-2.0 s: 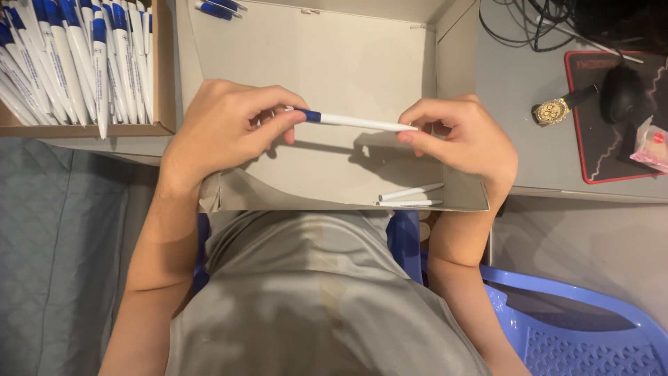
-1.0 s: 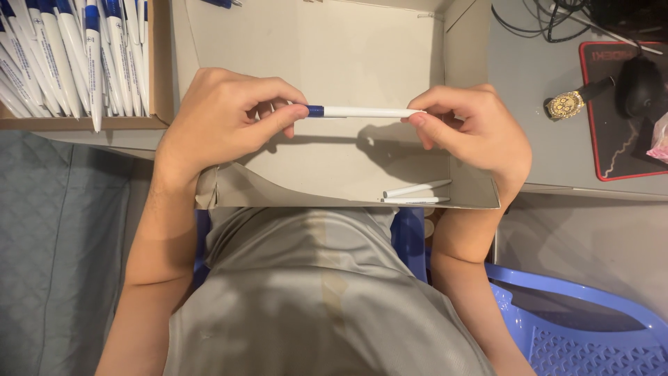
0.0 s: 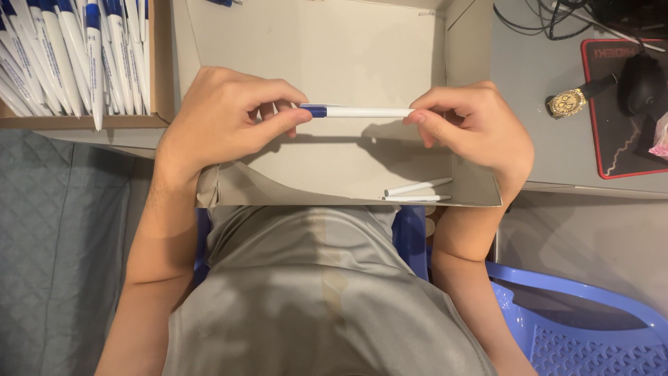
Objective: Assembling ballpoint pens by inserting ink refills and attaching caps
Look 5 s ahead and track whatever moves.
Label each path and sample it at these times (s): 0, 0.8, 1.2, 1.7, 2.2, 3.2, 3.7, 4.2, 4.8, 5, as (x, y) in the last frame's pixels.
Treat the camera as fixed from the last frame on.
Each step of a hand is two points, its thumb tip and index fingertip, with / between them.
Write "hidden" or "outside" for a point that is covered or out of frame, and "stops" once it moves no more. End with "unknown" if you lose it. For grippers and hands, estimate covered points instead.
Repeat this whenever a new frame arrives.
left hand: (306, 108)/(299, 118) (307, 109)/(290, 141) (307, 108)/(290, 141) (309, 115)/(302, 127) (309, 128)/(310, 105) (303, 108)/(309, 117) (299, 104)/(308, 111) (311, 130)/(310, 106) (306, 112)/(306, 113) (306, 113)/(305, 115)

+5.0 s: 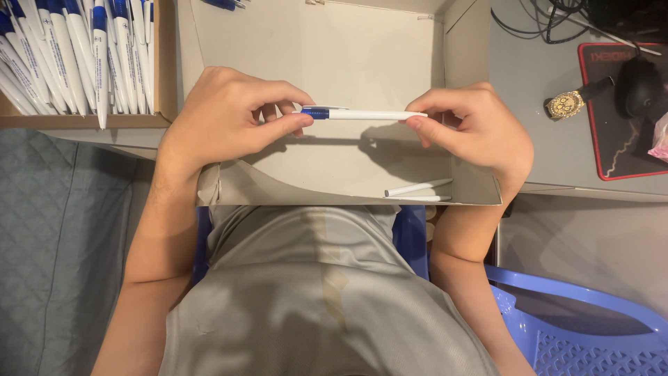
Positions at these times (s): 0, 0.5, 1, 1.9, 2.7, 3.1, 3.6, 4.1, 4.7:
left hand: (307, 114)/(307, 117) (307, 113)/(306, 123) (313, 130)/(315, 103) (307, 113)/(301, 120) (308, 116)/(307, 113) (303, 107)/(303, 123) (314, 132)/(311, 109) (310, 117)/(310, 115) (301, 103)/(307, 122)

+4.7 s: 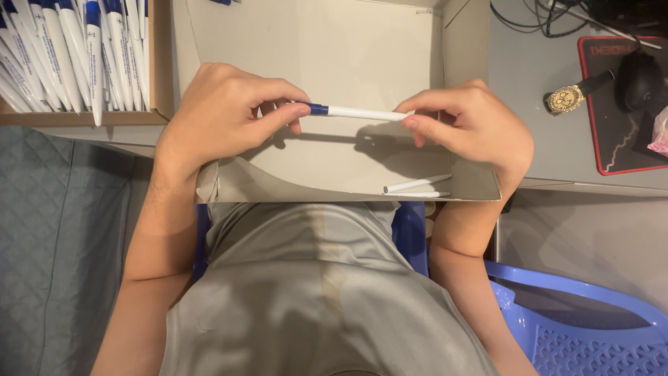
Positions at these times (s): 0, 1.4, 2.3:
blue pen cap with white clip: (316, 109) (288, 103) (279, 102)
left hand: (298, 100)/(303, 118) (271, 95)/(274, 109) (268, 100)/(270, 90)

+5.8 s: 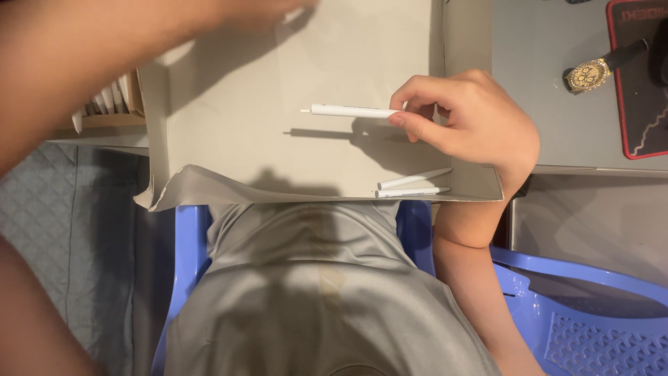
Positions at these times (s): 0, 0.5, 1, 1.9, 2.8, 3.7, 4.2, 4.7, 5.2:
white pen barrel: (356, 112) (356, 110) (359, 111) (390, 120) (397, 114) (409, 116) (407, 103) (391, 157) (391, 177)
thin white ink refill: (306, 111) (305, 110) (308, 110) hidden (348, 107) (337, 113) (320, 99) (284, 125) (280, 133)
white pen barrel: (413, 179) (413, 179) (413, 179) (413, 179) (413, 179) (413, 179) (413, 179) (413, 179) (391, 185)
right hand: (397, 115)/(400, 118) (397, 114)/(399, 116) (400, 114)/(402, 116) (394, 128)/(390, 114) (405, 119)/(369, 109) (401, 118)/(379, 111) (409, 99)/(382, 92) (394, 157)/(402, 151) (405, 178)/(414, 175)

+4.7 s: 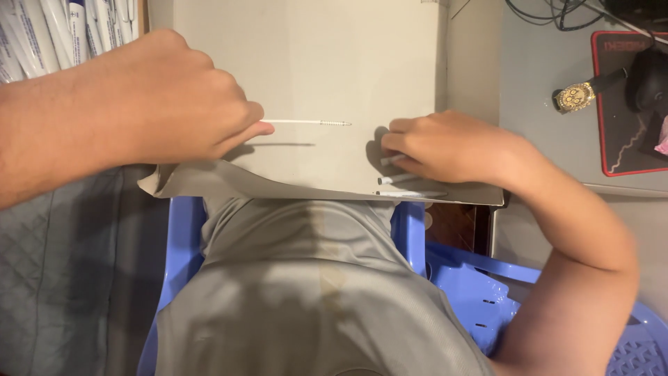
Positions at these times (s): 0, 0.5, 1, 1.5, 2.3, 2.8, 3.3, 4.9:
white pen barrel: (395, 160) (393, 179) (393, 182) (418, 181) stops
thin white ink refill: (295, 121) (292, 128) (291, 130) (319, 121) (386, 76) (374, 78) (351, 113) hidden
white pen barrel: (399, 179) (393, 187) (393, 189) (418, 188) stops
left hand: (260, 123)/(193, 127) (258, 130)/(195, 132) (257, 129)/(209, 125) (290, 122)/(228, 118) (348, 143)/(312, 113) (346, 113)/(320, 68) (308, 88)/(305, 108) unknown
right hand: (397, 160)/(404, 155) (406, 181)/(415, 178) (406, 192)/(414, 177) (361, 133)/(357, 129) (351, 107)/(346, 106) (353, 90)/(351, 111) (352, 126)/(362, 127) (438, 101)/(422, 100)

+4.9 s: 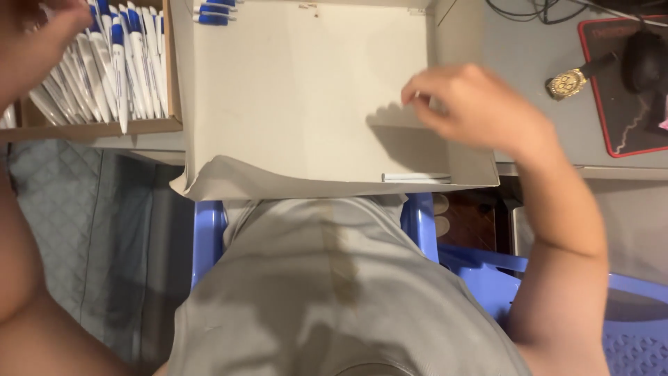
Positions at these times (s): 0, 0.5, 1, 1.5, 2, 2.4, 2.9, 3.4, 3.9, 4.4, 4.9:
white ballpoint pen with blue cap: (120, 75) (116, 72) hidden (344, 109) (352, 117) (347, 118) (348, 112) (350, 116) stops
right hand: (423, 104)/(410, 104) (416, 124)/(403, 129) (412, 126)/(404, 132) (391, 128)/(382, 130) (405, 118)/(406, 137) (406, 116)/(402, 138) (409, 110)/(409, 134) (410, 106)/(422, 150) (409, 115)/(421, 142) (408, 118)/(427, 139) (411, 106)/(418, 137)

